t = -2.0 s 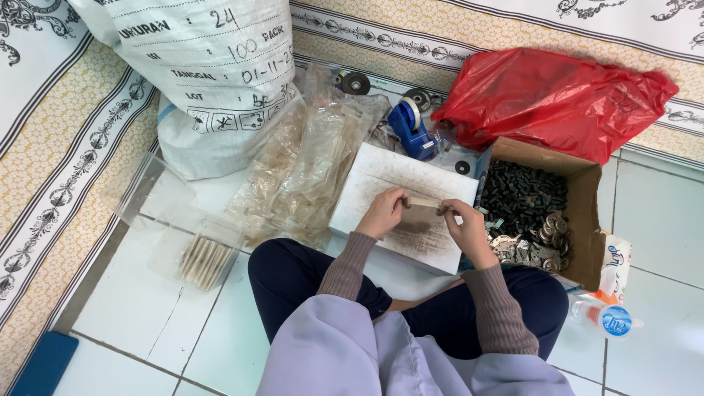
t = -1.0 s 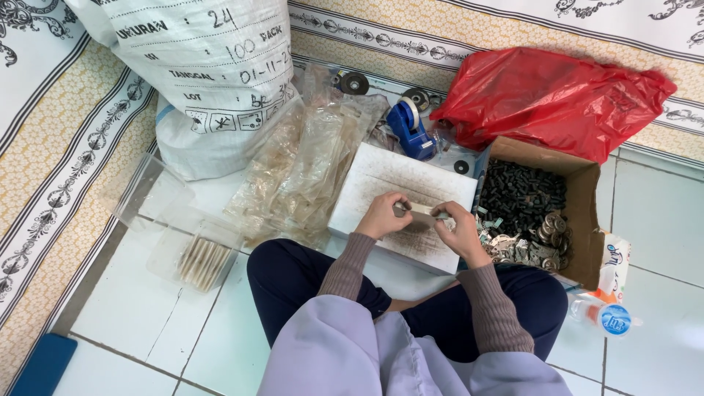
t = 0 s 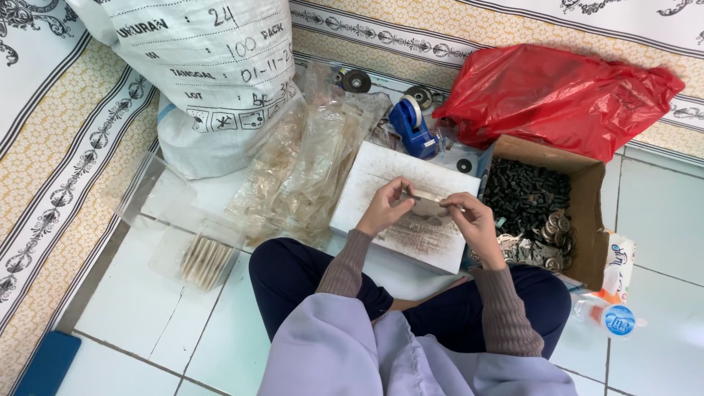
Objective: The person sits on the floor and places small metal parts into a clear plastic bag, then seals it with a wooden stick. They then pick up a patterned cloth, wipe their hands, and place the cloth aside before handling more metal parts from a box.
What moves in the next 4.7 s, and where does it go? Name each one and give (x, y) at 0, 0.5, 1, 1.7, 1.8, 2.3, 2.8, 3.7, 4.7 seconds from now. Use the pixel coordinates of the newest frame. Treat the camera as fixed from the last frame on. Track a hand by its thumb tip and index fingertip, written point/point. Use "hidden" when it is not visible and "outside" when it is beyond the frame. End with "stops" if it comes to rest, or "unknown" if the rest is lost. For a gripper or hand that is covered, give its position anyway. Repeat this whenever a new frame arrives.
small clear plastic packet of metal parts with folded beige top: (427, 204) (437, 204) (434, 222) (429, 215) (429, 213) (429, 213) (429, 208) (416, 202) (390, 183)
left hand: (415, 200)/(414, 196) (428, 195)/(428, 178) (436, 227)/(450, 219) (417, 203)/(414, 225) (419, 202)/(418, 223) (423, 194)/(429, 207) (426, 194)/(436, 196) (411, 190)/(413, 187) (387, 179)/(387, 181)
right hand: (452, 207)/(440, 202) (455, 211)/(461, 187) (452, 211)/(452, 205) (452, 220)/(443, 197) (447, 216)/(451, 191) (453, 207)/(447, 200) (462, 195)/(454, 186) (440, 188)/(431, 184) (424, 133)/(436, 130)

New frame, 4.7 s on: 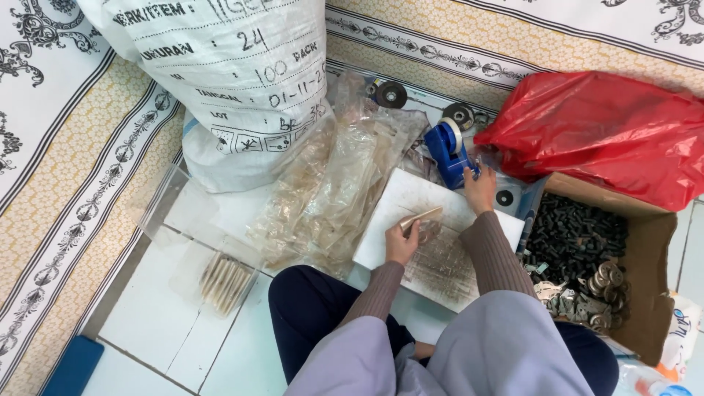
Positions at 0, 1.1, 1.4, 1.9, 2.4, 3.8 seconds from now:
right hand: (464, 167)/(477, 163) (476, 171)/(480, 175) (476, 173)/(479, 173) (481, 176)/(479, 184) (485, 165)/(486, 166) (477, 181)/(478, 184)

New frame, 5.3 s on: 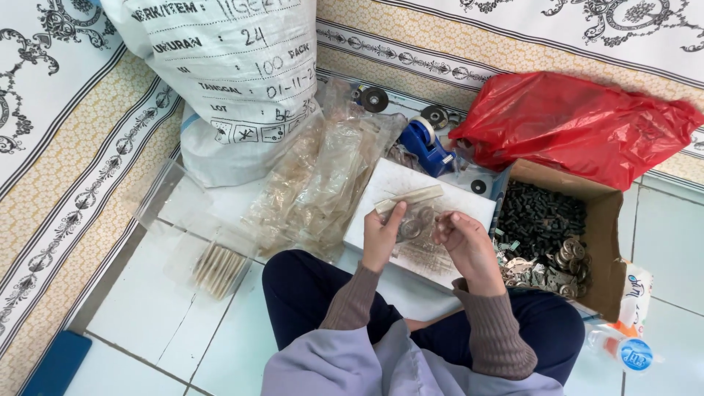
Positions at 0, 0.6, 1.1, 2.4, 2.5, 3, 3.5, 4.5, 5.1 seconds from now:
small clear plastic packet of metal parts with folded beige top: (410, 211) (428, 229) (428, 228) (434, 234) (439, 241) (437, 239) (440, 231) (388, 234) (281, 257)
left hand: (405, 204)/(408, 206) (420, 231)/(426, 234) (423, 230)/(430, 233) (432, 228)/(430, 243) (440, 236)/(433, 250) (445, 250)/(435, 237) (443, 250)/(440, 236) (376, 238)/(377, 227) (250, 272)/(249, 266)
right hand: (454, 214)/(439, 216) (436, 231)/(432, 231) (436, 226)/(431, 227) (445, 240)/(470, 207) (444, 241)/(463, 206) (456, 241)/(457, 232) (454, 230)/(456, 230) (394, 239)/(391, 230) (278, 256)/(272, 250)

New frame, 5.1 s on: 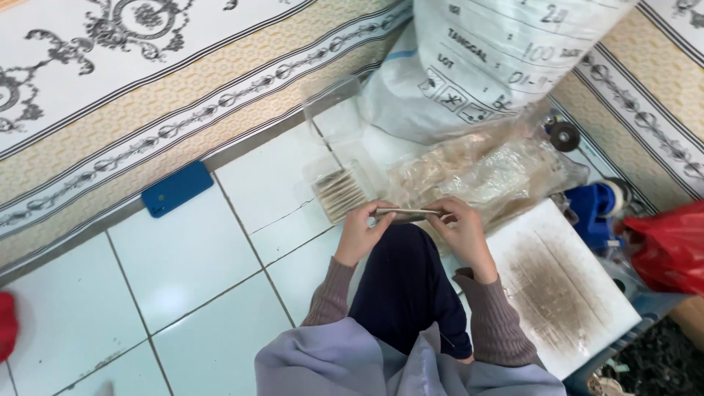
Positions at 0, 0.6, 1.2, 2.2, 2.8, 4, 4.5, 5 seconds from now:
small clear plastic packet of metal parts with folded beige top: (407, 215) (340, 167) (327, 174) stops
left hand: (396, 213)/(396, 207) (327, 168)/(329, 165) (323, 187)/(322, 183) (370, 184)/(361, 172) (534, 210)/(537, 194) (554, 219)/(556, 206) (550, 216)/(551, 201) (547, 214)/(547, 200)
right hand: (425, 215)/(424, 207) (356, 166)/(352, 162) (347, 184)/(342, 168) (376, 188)/(378, 166) (554, 215)/(565, 208) (581, 219)/(576, 206) (591, 201)/(590, 181) (541, 203)/(540, 208)

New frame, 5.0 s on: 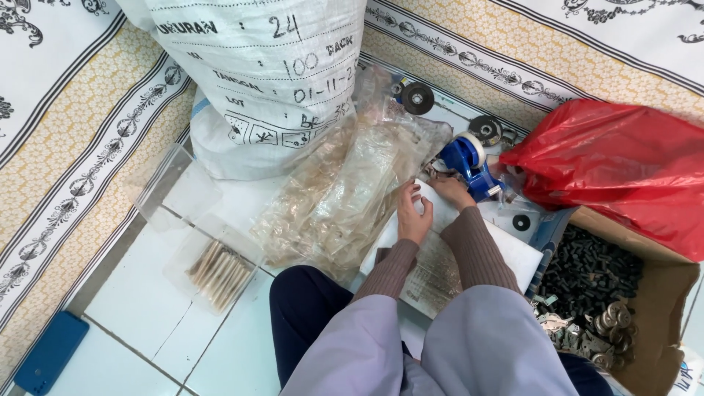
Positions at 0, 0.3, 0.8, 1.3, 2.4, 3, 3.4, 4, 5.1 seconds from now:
blue tape dispenser: (470, 167) (470, 167) (470, 167) (470, 167) (468, 161) (456, 170) (466, 173) (465, 176) (466, 191)
brown, white and red patterned cloth: (438, 171) (438, 171) (432, 168) (433, 170) (435, 172) (420, 169) (421, 157) (430, 159) (478, 286)
left hand: (423, 198)/(416, 186) (423, 197)/(417, 185) (416, 171)/(413, 161) (424, 176)/(429, 159) (435, 181)/(431, 173) (406, 174)/(410, 163) (401, 161)/(402, 153) (436, 143)/(432, 143) (476, 278)/(477, 269)
right hand: (426, 179)/(431, 180) (424, 179)/(428, 181) (426, 176)/(433, 179) (447, 175)/(440, 166) (476, 172)/(485, 189) (456, 200)/(487, 183) (465, 202)/(493, 192) (458, 198)/(479, 181) (509, 249)/(504, 256)

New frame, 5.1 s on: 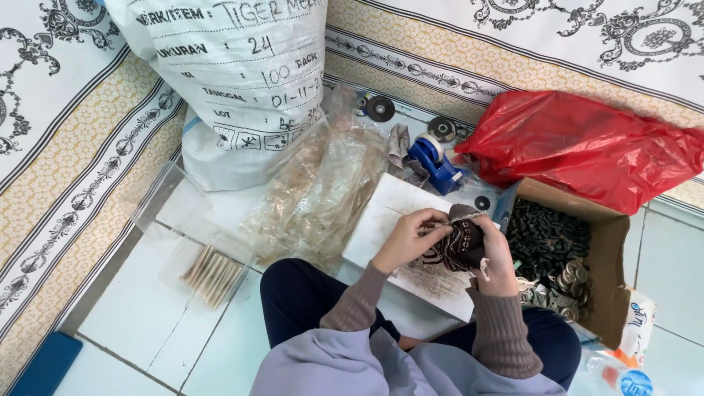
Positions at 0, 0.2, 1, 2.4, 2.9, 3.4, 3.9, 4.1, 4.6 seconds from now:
brown, white and red patterned cloth: (456, 240) (449, 252) (430, 263) (420, 248) (421, 251) (446, 255) (433, 279) (433, 276) (435, 287)
left hand: (452, 228)/(452, 222) (437, 226)/(438, 222) (400, 213)/(403, 229) (403, 226)/(410, 215) (396, 222)/(386, 200) (447, 261)/(444, 247) (427, 258)/(428, 260) (420, 259)/(428, 262) (438, 284)/(435, 259)
right hand: (480, 211)/(477, 218) (469, 226)/(463, 224) (479, 236)/(465, 245) (452, 259)/(455, 269) (479, 254)/(463, 249) (464, 255)/(461, 233) (464, 265)/(453, 267) (463, 270)/(453, 270) (464, 264)/(455, 260)

